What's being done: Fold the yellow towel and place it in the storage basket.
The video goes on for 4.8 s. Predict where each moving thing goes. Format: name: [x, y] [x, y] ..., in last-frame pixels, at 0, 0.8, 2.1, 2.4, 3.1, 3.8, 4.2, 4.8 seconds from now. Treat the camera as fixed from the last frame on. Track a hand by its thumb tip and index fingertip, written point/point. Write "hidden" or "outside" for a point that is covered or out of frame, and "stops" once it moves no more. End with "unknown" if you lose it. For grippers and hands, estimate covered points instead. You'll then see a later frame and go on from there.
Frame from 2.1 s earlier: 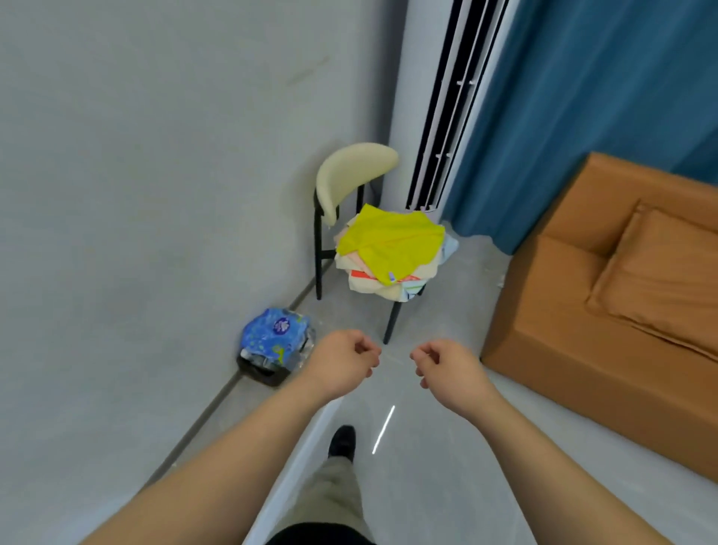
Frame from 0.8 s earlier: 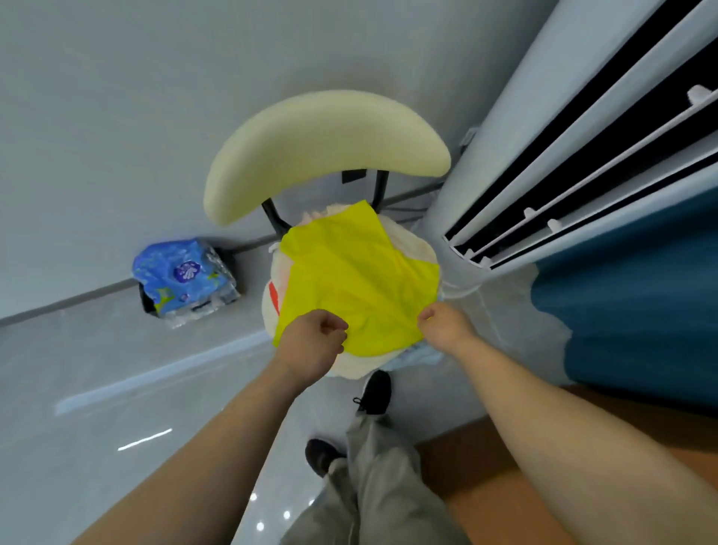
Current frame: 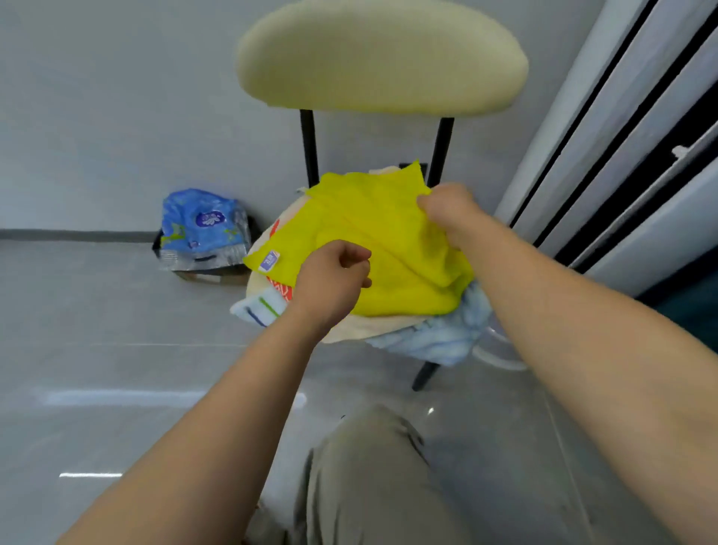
yellow towel: [387, 230] [161, 363] [104, 423] [111, 422] [144, 432] [178, 403] [173, 396] [182, 395]
left hand: [361, 268]/[369, 262] [96, 488]/[126, 452] [15, 440]/[41, 421] [15, 445]/[41, 416] [65, 458]/[77, 456] [100, 452]/[83, 417] [98, 419]/[78, 415] [124, 423]/[99, 431]
right hand: [420, 201]/[419, 205] [19, 235]/outside [163, 517]/[166, 461] [146, 527]/[152, 475] [175, 397]/[189, 402] [192, 343]/[189, 341] [198, 337]/[192, 338] [203, 368]/[170, 354]

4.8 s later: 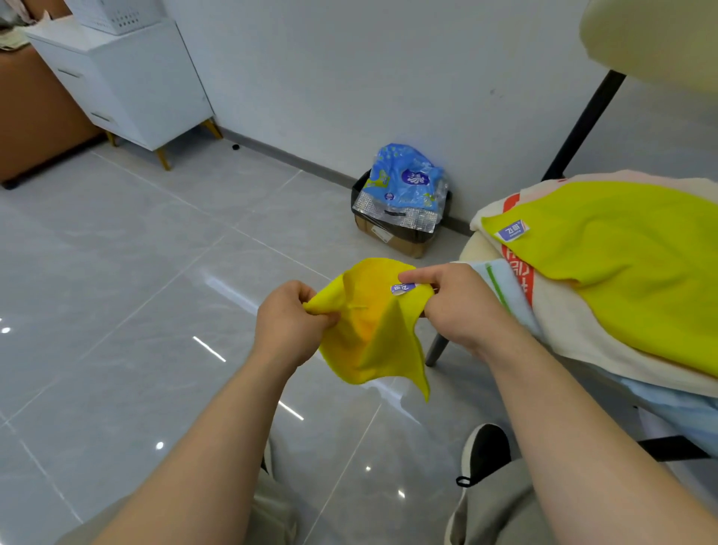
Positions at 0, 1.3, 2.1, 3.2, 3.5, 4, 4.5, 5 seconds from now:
yellow towel: [372, 320] [371, 357] [377, 361] [355, 350] [339, 341] [346, 345] [351, 341] [343, 356]
left hand: [334, 316]/[317, 311] [350, 286]/[354, 283] [381, 321]/[372, 299] [339, 281]/[339, 279] [308, 269]/[311, 264] [297, 272]/[301, 271] [312, 270]/[313, 270] [332, 274]/[332, 270]
right hand: [420, 304]/[396, 275] [381, 312]/[374, 317] [375, 307]/[385, 304] [374, 336]/[390, 322] [382, 346]/[413, 349] [395, 313]/[398, 322] [408, 310]/[406, 313] [412, 325]/[403, 334]

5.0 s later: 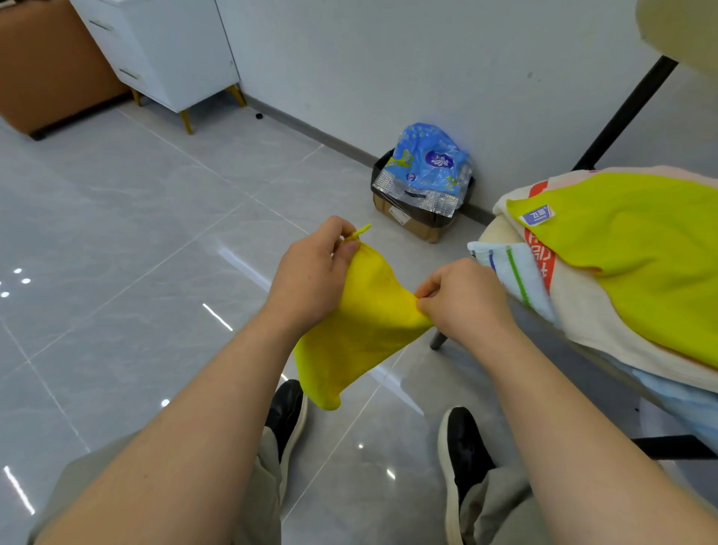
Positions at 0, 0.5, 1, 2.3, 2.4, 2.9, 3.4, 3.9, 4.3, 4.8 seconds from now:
yellow towel: [357, 321] [361, 305] [377, 325] [423, 307] [425, 307] [438, 319] [432, 336] [426, 345] [429, 335] [425, 331]
left hand: [354, 238]/[354, 235] [338, 230]/[337, 227] [391, 263]/[390, 259] [387, 318]/[393, 301] [394, 320]/[386, 315] [386, 339]/[388, 322] [376, 365]/[372, 355] [357, 378]/[362, 369] [354, 374]/[363, 356] [351, 348]/[330, 350]
right hand: [427, 299]/[417, 306] [428, 280]/[428, 290] [407, 312]/[397, 269] [467, 236]/[459, 235] [468, 235]/[462, 234] [486, 236]/[483, 239] [483, 251]/[482, 255] [495, 258]/[493, 262] [508, 259]/[509, 257] [521, 254]/[529, 246]

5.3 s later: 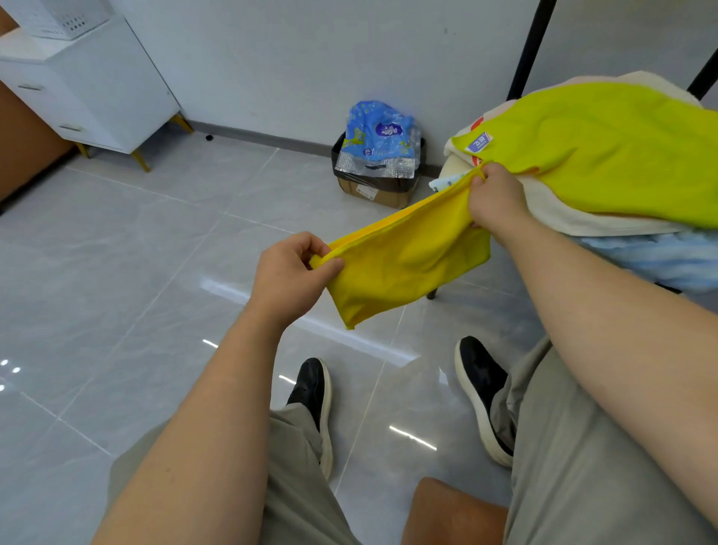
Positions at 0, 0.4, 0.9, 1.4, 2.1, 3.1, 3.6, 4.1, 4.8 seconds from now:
yellow towel: [406, 252] [402, 252] [381, 259] [389, 293] [416, 246] [432, 246] [432, 246] [427, 247] [393, 254]
left hand: [341, 260]/[330, 262] [316, 245]/[315, 231] [307, 236]/[309, 240] [379, 244]/[359, 235] [350, 266]/[349, 250] [376, 252]/[386, 244] [372, 267]/[386, 255] [355, 272]/[362, 264] [370, 256]/[342, 228]
right hand: [477, 176]/[477, 177] [479, 177]/[478, 174] [464, 179]/[458, 191] [374, 248]/[389, 254] [430, 196]/[438, 182] [441, 199]/[451, 185] [440, 199]/[451, 182] [435, 199]/[446, 183] [389, 222]/[398, 221]

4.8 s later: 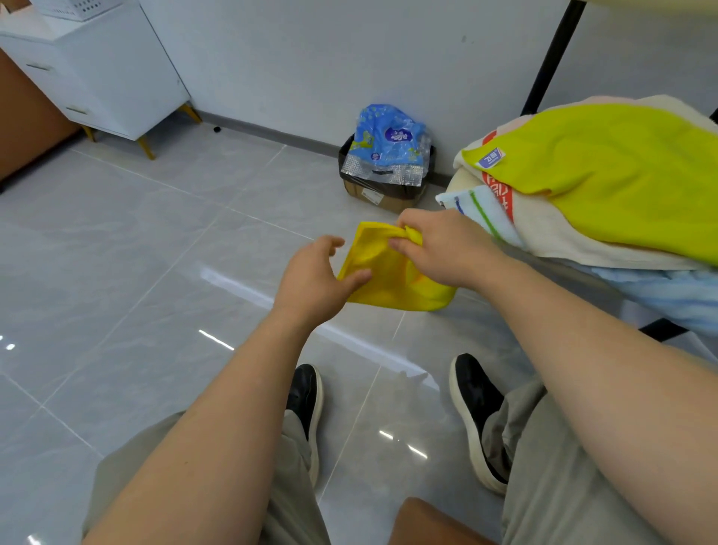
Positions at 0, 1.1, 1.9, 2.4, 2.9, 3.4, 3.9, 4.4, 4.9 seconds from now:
yellow towel: [393, 270] [391, 275] [401, 254] [378, 259] [380, 292] [389, 295] [390, 297] [367, 284] [372, 285]
left hand: [369, 271]/[341, 239] [313, 257]/[318, 256] [292, 255]/[292, 257] [283, 227]/[281, 240] [351, 257]/[349, 262] [375, 256]/[385, 259] [386, 278]/[389, 258] [335, 256]/[351, 227] [312, 261]/[331, 227]
right hand: [391, 237]/[400, 236] [415, 213]/[431, 210] [456, 201]/[455, 202] [452, 206]/[458, 202] [411, 258]/[398, 262] [380, 266]/[386, 271] [382, 260]/[390, 262] [395, 298]/[422, 295] [396, 252]/[401, 245]

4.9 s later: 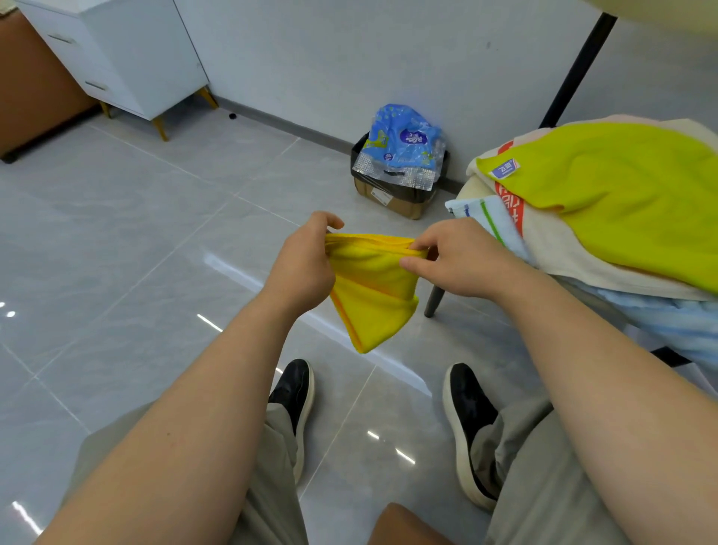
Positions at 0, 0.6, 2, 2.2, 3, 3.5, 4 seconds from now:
yellow towel: [372, 287] [384, 298] [368, 301] [367, 298] [377, 246] [364, 254] [357, 267]
left hand: [314, 257]/[336, 224] [351, 269]/[356, 265] [372, 256]/[359, 264] [363, 252]/[353, 260] [328, 215]/[324, 232] [320, 201]/[318, 220] [304, 222]/[309, 238]
right hand: [399, 255]/[406, 249] [404, 253]/[414, 251] [394, 254]/[395, 290] [396, 273]/[399, 287] [434, 216]/[409, 228] [422, 222]/[403, 233] [407, 246]/[400, 246]

